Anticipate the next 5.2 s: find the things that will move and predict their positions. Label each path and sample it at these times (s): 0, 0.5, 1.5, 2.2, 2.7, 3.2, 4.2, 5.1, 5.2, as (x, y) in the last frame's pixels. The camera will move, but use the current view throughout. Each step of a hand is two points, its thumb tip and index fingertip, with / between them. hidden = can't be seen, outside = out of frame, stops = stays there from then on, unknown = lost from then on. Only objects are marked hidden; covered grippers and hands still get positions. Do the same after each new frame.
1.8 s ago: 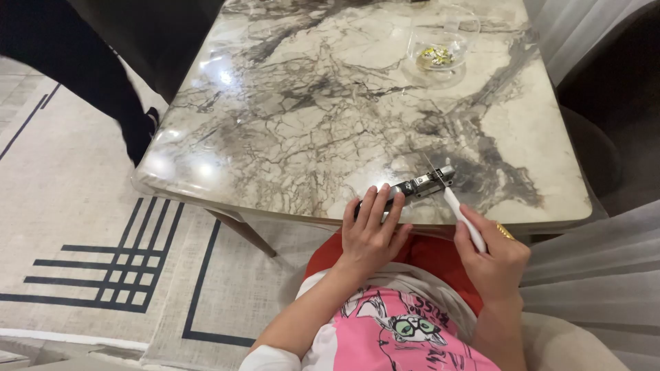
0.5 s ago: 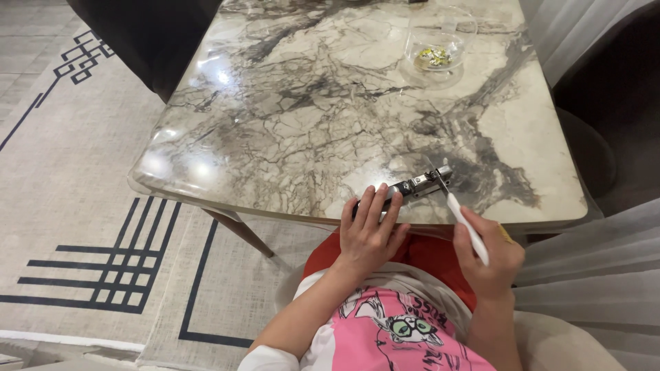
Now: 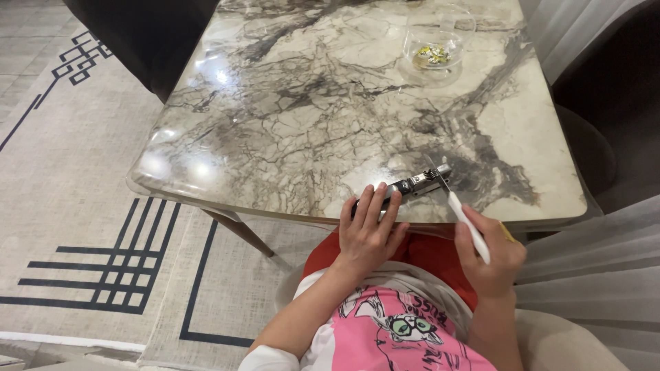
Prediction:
right hand: (464, 223)/(468, 210) (465, 223)/(468, 209) (461, 219)/(462, 207) (455, 216)/(456, 205) (453, 217)/(452, 204) (454, 217)/(454, 205) (452, 217)/(451, 205) (459, 223)/(459, 211) (454, 222)/(454, 213)

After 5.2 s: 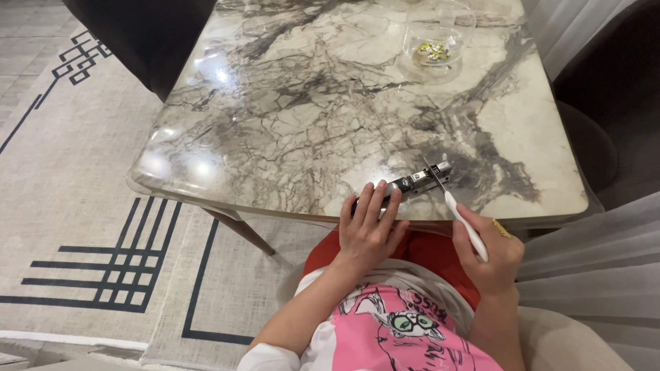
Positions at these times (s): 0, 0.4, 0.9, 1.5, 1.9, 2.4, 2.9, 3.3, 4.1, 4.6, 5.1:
white-handled knife: (454, 206) (453, 205) (454, 207) (470, 222) (466, 218) (472, 220) (471, 219) (469, 221) (458, 210) (465, 217) (464, 210)
right hand: (457, 219)/(456, 211) (457, 217)/(454, 206) (459, 220)/(459, 208) (477, 234)/(475, 222) (472, 231)/(472, 222) (483, 236)/(484, 222) (476, 230)/(477, 220) (474, 237)/(474, 227) (461, 222)/(460, 212) (470, 230)/(471, 220) (468, 222)/(469, 211)

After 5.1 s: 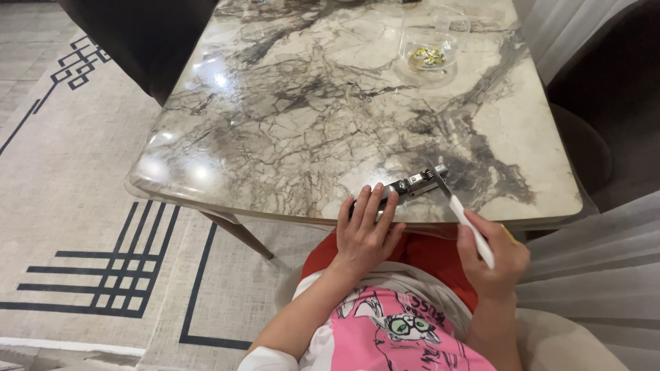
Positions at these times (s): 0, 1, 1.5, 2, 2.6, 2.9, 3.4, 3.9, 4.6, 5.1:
white-handled knife: (459, 211) (471, 220) (457, 215) (452, 209) (457, 213) (453, 209) (454, 210) (468, 219) (452, 211) (458, 214)
right hand: (463, 223)/(464, 213) (481, 237)/(484, 222) (463, 227)/(462, 217) (459, 220)/(458, 211) (463, 224)/(463, 216) (458, 222)/(459, 212) (461, 221)/(460, 213) (477, 235)/(481, 221) (457, 222)/(456, 214) (464, 228)/(468, 217)

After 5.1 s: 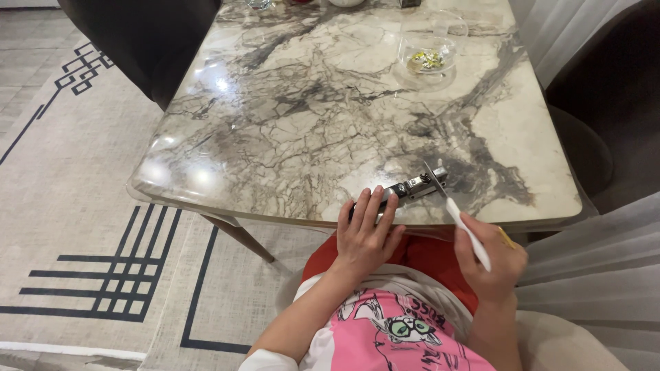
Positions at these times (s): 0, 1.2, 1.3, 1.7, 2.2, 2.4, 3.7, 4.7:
white-handled knife: (456, 213) (442, 204) (448, 211) (442, 204) (475, 228) (448, 207) (449, 208) (462, 223)
left hand: (402, 222)/(393, 195) (404, 224)/(396, 193) (405, 225)/(396, 194) (404, 225)/(396, 194) (403, 221)/(394, 193) (405, 226)/(396, 196) (406, 232)/(403, 205) outside
right hand: (462, 227)/(466, 216) (444, 218)/(444, 209) (452, 222)/(450, 215) (446, 215)/(443, 204) (486, 244)/(488, 231) (453, 221)/(453, 209) (455, 227)/(458, 210) (472, 238)/(472, 226)

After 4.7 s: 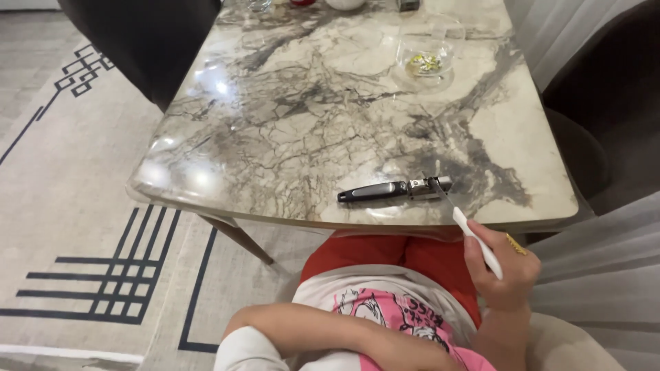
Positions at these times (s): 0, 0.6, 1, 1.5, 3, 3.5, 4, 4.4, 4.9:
white-handled knife: (463, 223) (454, 216) (455, 204) (459, 218) (469, 200) (474, 208) (461, 206) (461, 205) (471, 213)
black and silver knife sharpener: (395, 190) (394, 187) (398, 182) (397, 182) (415, 196) (414, 186) stops
left hand: outside outside outside outside (439, 366)/outside (409, 196)/(415, 178) (408, 196)/(414, 178) (407, 196)/(413, 179) (404, 196)/(409, 180)
right hand: (473, 238)/(474, 225) (463, 233)/(465, 218) (458, 222)/(464, 207) (465, 236)/(471, 221) (473, 220)/(481, 202) (479, 224)/(486, 212) (465, 220)/(466, 208) (465, 220)/(469, 209) (475, 226)/(479, 215)

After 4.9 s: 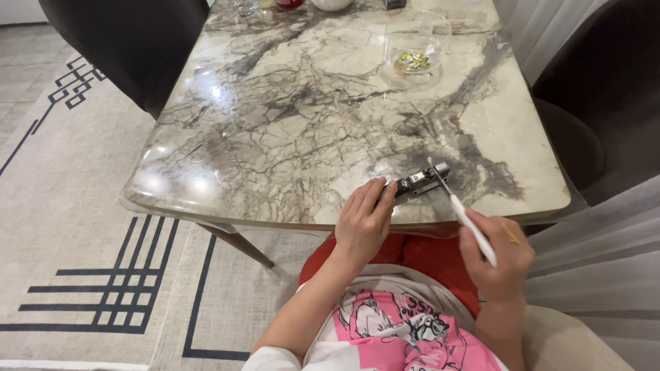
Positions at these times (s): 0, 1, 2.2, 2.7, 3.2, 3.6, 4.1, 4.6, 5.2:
white-handled knife: (460, 210) (463, 219) (461, 218) (453, 210) (450, 205) (449, 204) (451, 205) (456, 209) (447, 207)
left hand: (394, 197)/(397, 180) (416, 225)/(394, 184) stops
right hand: (465, 223)/(468, 212) (469, 229)/(470, 219) (464, 230)/(468, 218) (456, 223)/(459, 212) (455, 219)/(456, 208) (454, 219)/(455, 208) (456, 219)/(457, 206) (459, 222)/(462, 210) (451, 220)/(451, 209)

